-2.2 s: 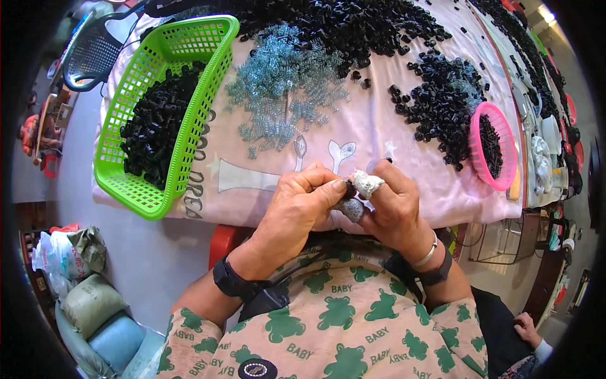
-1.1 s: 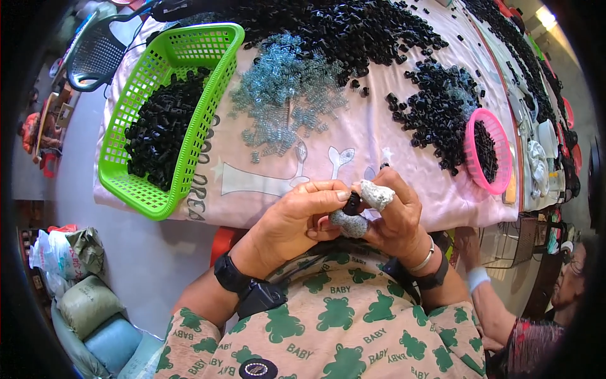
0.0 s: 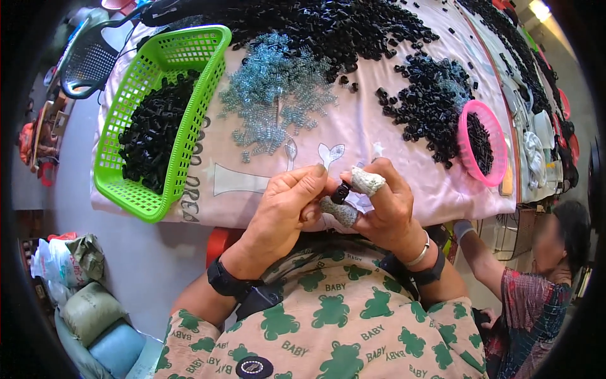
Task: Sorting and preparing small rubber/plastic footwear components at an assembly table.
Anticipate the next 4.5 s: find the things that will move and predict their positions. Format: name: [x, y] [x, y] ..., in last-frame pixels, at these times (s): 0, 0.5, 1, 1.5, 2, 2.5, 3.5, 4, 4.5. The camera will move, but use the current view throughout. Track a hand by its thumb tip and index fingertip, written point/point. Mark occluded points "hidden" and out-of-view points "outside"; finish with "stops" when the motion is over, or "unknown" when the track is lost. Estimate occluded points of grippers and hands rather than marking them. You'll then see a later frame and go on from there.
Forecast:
left hand: [322, 171]/[332, 188] [317, 169]/[331, 183] [310, 163]/[329, 181] [339, 181]/[343, 185] [150, 114]/[187, 97] [309, 156]/[322, 163] [316, 170]/[322, 176] [321, 169]/[327, 175] [342, 197]/[339, 195]
right hand: [341, 202]/[349, 175] [338, 199]/[350, 181] [334, 204]/[345, 183] [339, 201]/[346, 178] [346, 189]/[349, 164] [370, 172]/[366, 153] [395, 89]/[390, 82] [382, 91]/[383, 87] [369, 101]/[362, 98]

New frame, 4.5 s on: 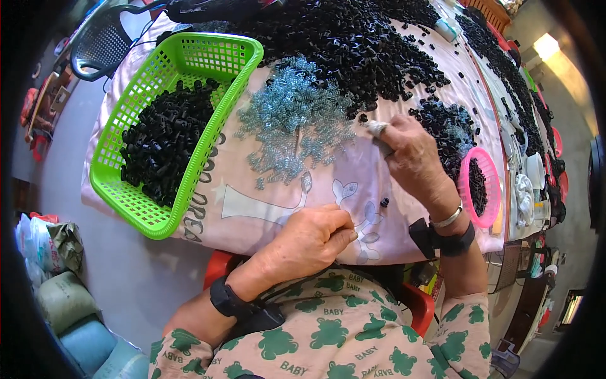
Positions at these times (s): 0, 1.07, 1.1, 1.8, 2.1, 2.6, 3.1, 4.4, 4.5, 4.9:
small black plastic socket cap: hidden hidden hidden hidden hidden [355, 220] [349, 213] [356, 236] stops
left hand: [350, 233]/[347, 230] [345, 233]/[344, 232] [345, 233]/[343, 233] [346, 232]/[345, 232] [348, 228]/[347, 229] [343, 206]/[348, 210] [342, 212]/[346, 204] [350, 238]/[353, 233] stops
right hand: [384, 142]/[378, 138] [411, 189]/[411, 182] [409, 197]/[409, 191] [396, 142]/[399, 133] [384, 148]/[387, 137] [359, 230]/[358, 206] [362, 227]/[359, 205] [368, 171]/[360, 157] [358, 166]/[349, 152] [355, 173]/[355, 159]

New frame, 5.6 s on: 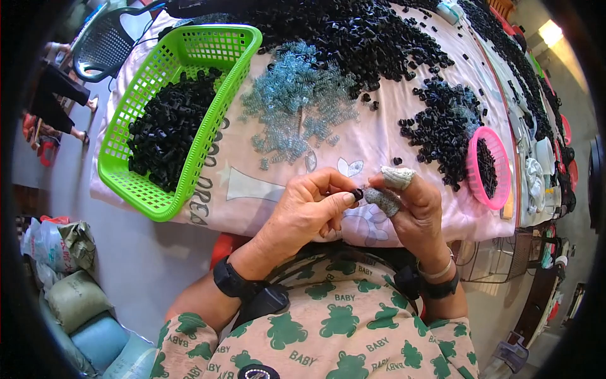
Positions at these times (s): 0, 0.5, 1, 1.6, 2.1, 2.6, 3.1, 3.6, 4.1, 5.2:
small black plastic socket cap: [357, 194] [356, 194] [354, 188] [351, 185] [347, 182] [351, 188] [352, 189] [357, 190] [354, 190] [356, 195]
small black plastic plunger: [398, 160] [398, 160] [398, 160] [398, 160] [398, 160] [396, 165] [395, 169] [393, 174] hidden [364, 191]
left hand: [352, 195]/[356, 194] [351, 194]/[355, 190] [350, 190]/[352, 188] [347, 187]/[350, 187] [341, 184]/[345, 181] [348, 191]/[350, 186] [350, 193]/[351, 190] [355, 195]/[357, 191] [353, 193]/[352, 190] [356, 200]/[358, 197]
right hand: [376, 199]/[374, 178] [372, 205]/[362, 184] [371, 205]/[363, 178] [369, 207]/[360, 180] [405, 178]/[407, 159] [406, 177]/[401, 167] [405, 183]/[399, 168] [398, 184]/[399, 171] [398, 183]/[396, 168] [376, 206]/[364, 177]

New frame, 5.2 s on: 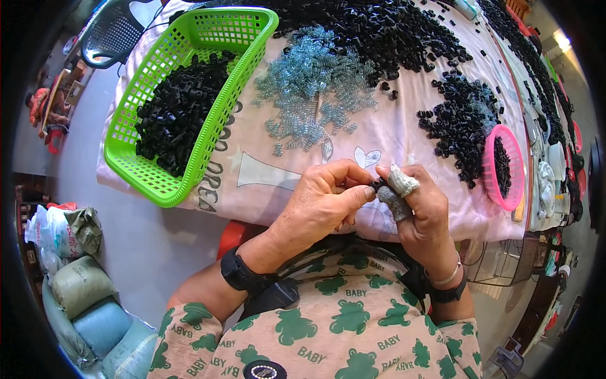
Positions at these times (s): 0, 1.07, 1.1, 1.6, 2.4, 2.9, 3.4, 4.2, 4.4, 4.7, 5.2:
right hand: [392, 199]/[382, 168] [391, 194]/[385, 173] [391, 193]/[385, 173] [394, 200]/[388, 177] [392, 197]/[385, 173] [394, 198]/[390, 183] [385, 217]/[390, 192] [382, 213]/[385, 188] [380, 203]/[379, 179] [384, 193]/[381, 176] [388, 191]/[387, 177]

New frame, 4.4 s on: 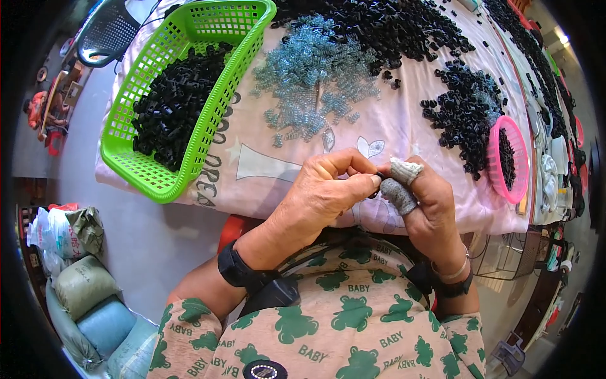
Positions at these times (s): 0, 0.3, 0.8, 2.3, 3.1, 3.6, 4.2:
left hand: [376, 178]/[379, 178] [380, 178]/[381, 179] [381, 190]/[382, 182] [378, 186]/[379, 188] [378, 187]/[375, 195] [378, 182]/[374, 197] [376, 175]/[376, 191]
right hand: [384, 194]/[382, 169] [388, 184]/[385, 166] [392, 181]/[390, 167] [383, 203]/[386, 172] [381, 195]/[388, 166] [373, 205]/[383, 181] [374, 202]/[384, 184]

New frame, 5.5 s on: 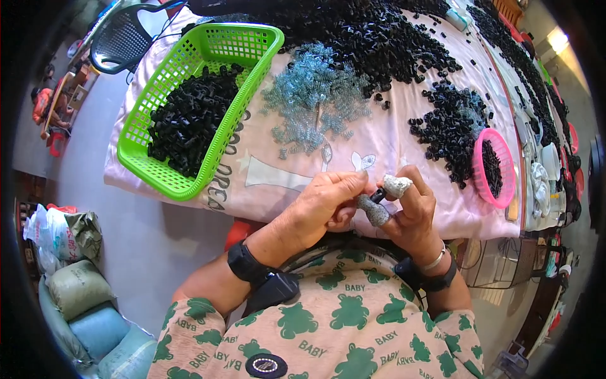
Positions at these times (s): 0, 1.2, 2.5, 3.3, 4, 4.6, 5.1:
small black plastic cap: hidden hidden hidden hidden [404, 109] [395, 120] [374, 179]
left hand: [360, 177]/[368, 194] [340, 149]/[355, 164] [340, 158]/[351, 181] [354, 167]/[359, 189] [355, 171]/[360, 187] [359, 170]/[364, 179] [367, 168]/[366, 174]
right hand: [367, 206]/[379, 190] [374, 196]/[372, 181] [410, 186]/[397, 160] [403, 96]/[389, 81] [426, 130]/[417, 111] [393, 134]/[401, 111] [376, 189]/[389, 144]

